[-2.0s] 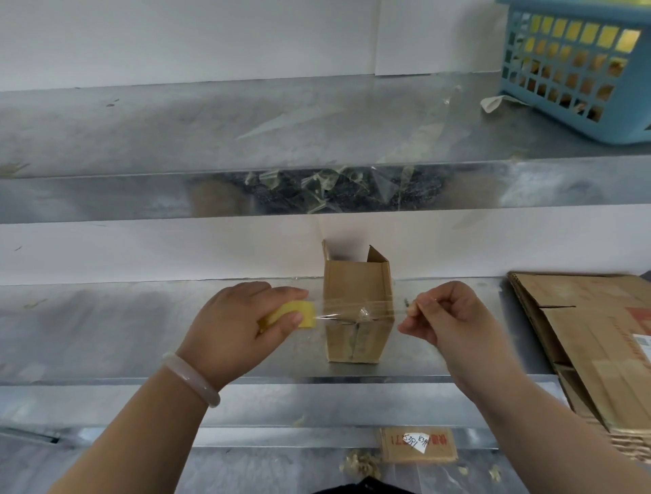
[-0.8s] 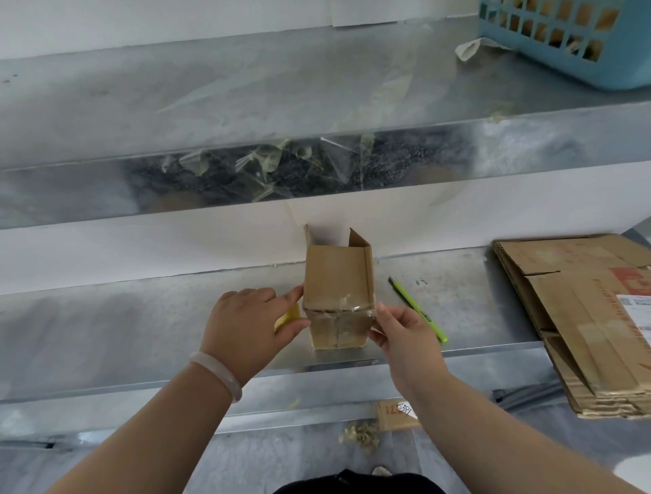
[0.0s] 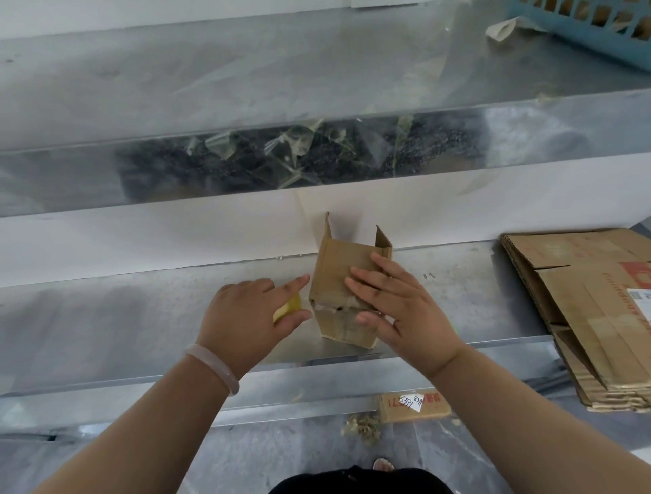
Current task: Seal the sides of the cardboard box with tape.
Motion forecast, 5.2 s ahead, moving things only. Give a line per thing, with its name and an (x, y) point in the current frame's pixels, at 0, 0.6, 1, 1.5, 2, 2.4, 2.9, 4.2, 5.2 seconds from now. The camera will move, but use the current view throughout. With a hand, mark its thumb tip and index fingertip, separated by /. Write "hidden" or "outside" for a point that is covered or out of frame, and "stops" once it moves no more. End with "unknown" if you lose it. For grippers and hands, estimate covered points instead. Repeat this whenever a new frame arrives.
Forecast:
yellow roll of clear tape: (287, 307) (283, 308) (282, 295) (283, 290) (280, 286) (287, 283) (295, 286) (301, 296) (285, 296)
left hand: (309, 308)/(304, 274) (298, 314)/(301, 286) (298, 308)/(304, 279) (302, 304)/(307, 271) (297, 304)/(304, 274) (305, 295)/(310, 268) (312, 293)/(316, 267) (320, 293)/(323, 270) (300, 304)/(295, 281)
right hand: (354, 309)/(348, 278) (358, 310)/(351, 278) (362, 300)/(353, 277) (358, 305)/(350, 282) (361, 305)/(355, 276) (360, 303)/(350, 277) (352, 299)/(354, 284) (337, 280)/(335, 269) (336, 294)/(338, 274)

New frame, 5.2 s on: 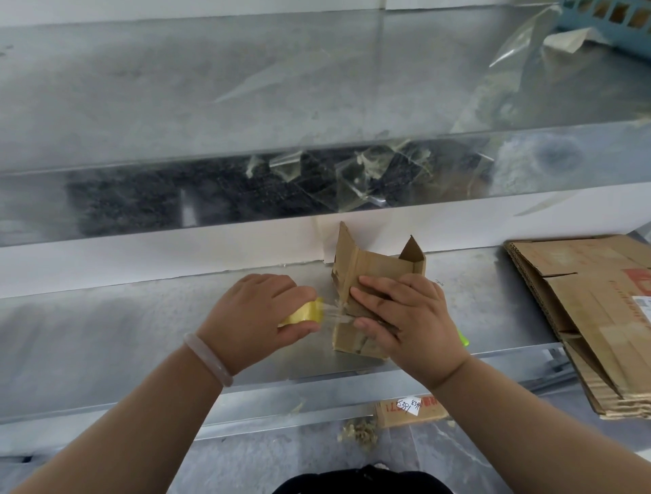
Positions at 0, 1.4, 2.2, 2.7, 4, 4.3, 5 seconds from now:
small brown cardboard box: (375, 293) (374, 292) (375, 294) (374, 293) (372, 290) (371, 290) (361, 292)
yellow roll of clear tape: (302, 313) (305, 302) (297, 297) (302, 292) (305, 309) (308, 309) (302, 323)
left hand: (319, 321)/(312, 296) (318, 307)/(318, 292) (309, 305)/(317, 289) (314, 300)/(320, 286) (323, 312)/(323, 298) (323, 311)/(326, 294) (318, 323)/(323, 300)
right hand: (357, 309)/(355, 288) (360, 300)/(351, 290) (352, 306)/(351, 302) (358, 294)/(364, 302) (341, 307)/(351, 308) (343, 304)/(351, 303) (350, 313)/(348, 278)

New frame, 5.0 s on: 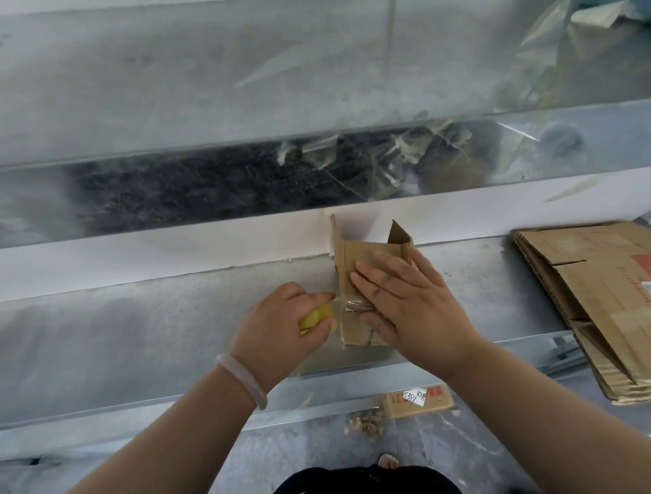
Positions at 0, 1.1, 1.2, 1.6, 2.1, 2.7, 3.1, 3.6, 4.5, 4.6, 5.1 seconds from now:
yellow roll of clear tape: (314, 318) (318, 312) (320, 314) (323, 312) (324, 315) (326, 316) (327, 311) (311, 313) (303, 321) (304, 319) (293, 324)
left hand: (332, 318)/(334, 294) (335, 315)/(337, 288) (338, 315)/(341, 290) (342, 311)/(341, 291) (344, 312)/(343, 294) (346, 313)/(345, 289) (348, 313)/(348, 286) (328, 322)/(317, 296) (321, 319)/(318, 301) (326, 318)/(319, 303) (323, 326)/(316, 278)
right hand: (363, 307)/(358, 271) (395, 312)/(388, 268) (393, 319)/(400, 264) (413, 293)/(436, 257) (384, 282)/(387, 280) (406, 286)/(393, 299) (360, 306)/(360, 264) (360, 306)/(355, 275) stops

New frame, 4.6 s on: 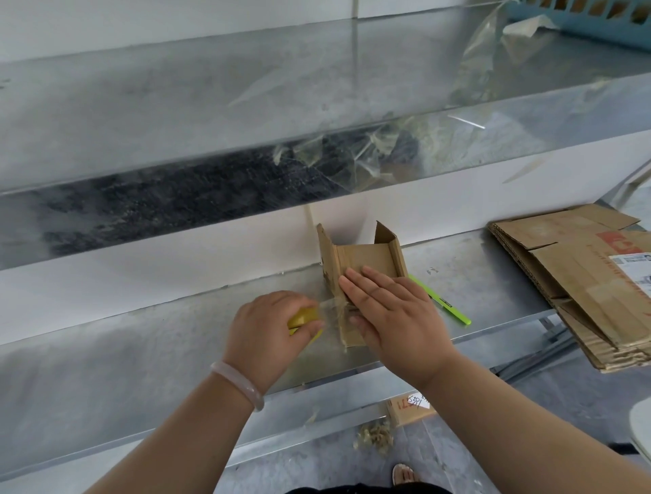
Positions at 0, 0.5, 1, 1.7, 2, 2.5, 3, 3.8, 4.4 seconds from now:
small brown cardboard box: (364, 286) (365, 288) (365, 287) (374, 297) stops
yellow roll of clear tape: (303, 323) (293, 330) (302, 338) (309, 342) (308, 345) (313, 344) (333, 358) (338, 362) (302, 344)
green utility knife: (440, 300) (440, 300) (440, 300) (430, 299) (432, 304) (377, 328) (375, 332) (360, 337) (358, 341)
left hand: (324, 319)/(316, 307) (322, 328)/(311, 284) (322, 320)/(321, 312) (327, 321)/(328, 317) (327, 323)/(326, 321) (329, 317)/(327, 318) (349, 326)/(346, 333) (349, 326)/(347, 336) (316, 312)/(315, 316)
right hand: (355, 307)/(347, 277) (353, 308)/(346, 277) (356, 312)/(348, 277) (447, 321)/(440, 311) (455, 330)/(435, 321) (399, 359)/(393, 355) (403, 375)/(374, 323) (387, 376)/(379, 328) (398, 394)/(368, 337)

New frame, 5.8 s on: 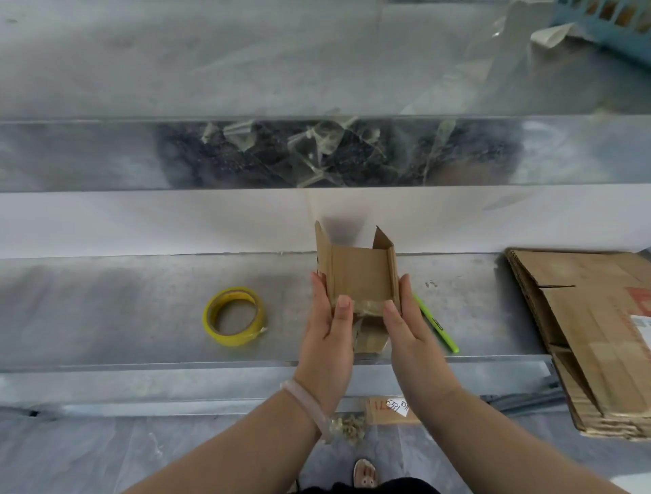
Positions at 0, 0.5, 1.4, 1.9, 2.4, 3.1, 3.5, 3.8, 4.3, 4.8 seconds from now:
small brown cardboard box: (358, 289) (358, 290) (358, 291) (358, 288) (341, 289) (348, 300) stops
left hand: (353, 293)/(318, 268) (333, 294)/(331, 272) (351, 294)/(355, 292) (353, 285)/(310, 254) (307, 284)/(288, 252) (305, 293)/(303, 304) (316, 296)/(300, 255) (325, 290)/(300, 263) (299, 286)/(293, 268) (319, 282)/(284, 251)
right hand: (382, 299)/(401, 271) (385, 297)/(385, 267) (370, 297)/(367, 278) (389, 282)/(391, 261) (389, 276)/(367, 268) (387, 259)/(392, 248) (364, 284)/(397, 243) (353, 285)/(392, 255) (382, 276)/(389, 255) (377, 276)/(396, 246)

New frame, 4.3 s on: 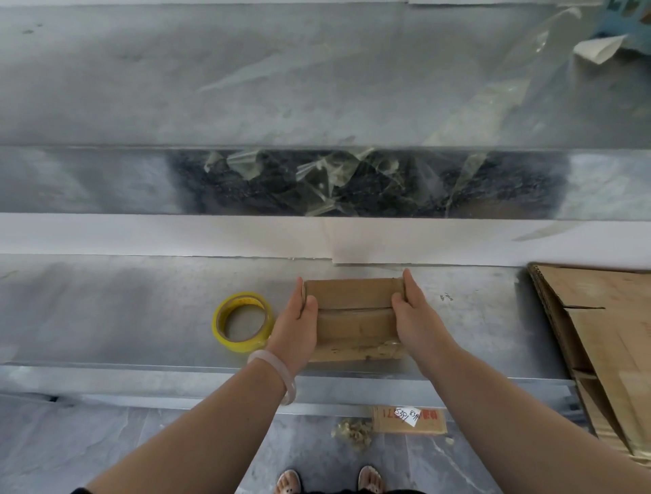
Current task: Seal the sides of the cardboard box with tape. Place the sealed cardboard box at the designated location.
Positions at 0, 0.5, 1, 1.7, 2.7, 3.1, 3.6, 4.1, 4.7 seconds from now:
small brown cardboard box: (354, 318) (354, 318) (353, 318) (355, 320) (354, 322) (363, 310) (354, 293) (351, 311) (349, 297)
left hand: (309, 295)/(303, 275) (329, 294)/(295, 260) (336, 306)/(313, 259) (303, 297)/(302, 294) (340, 328)/(322, 274) (333, 323)/(326, 303) (307, 323)/(305, 297) (298, 293)/(303, 288) (343, 309)/(301, 259)
right hand: (395, 289)/(404, 266) (389, 289)/(411, 258) (378, 298)/(398, 257) (398, 292)/(399, 268) (369, 308)/(391, 265) (402, 292)/(422, 274) (392, 327)/(406, 290) (409, 301)/(398, 312) (356, 317)/(387, 267)

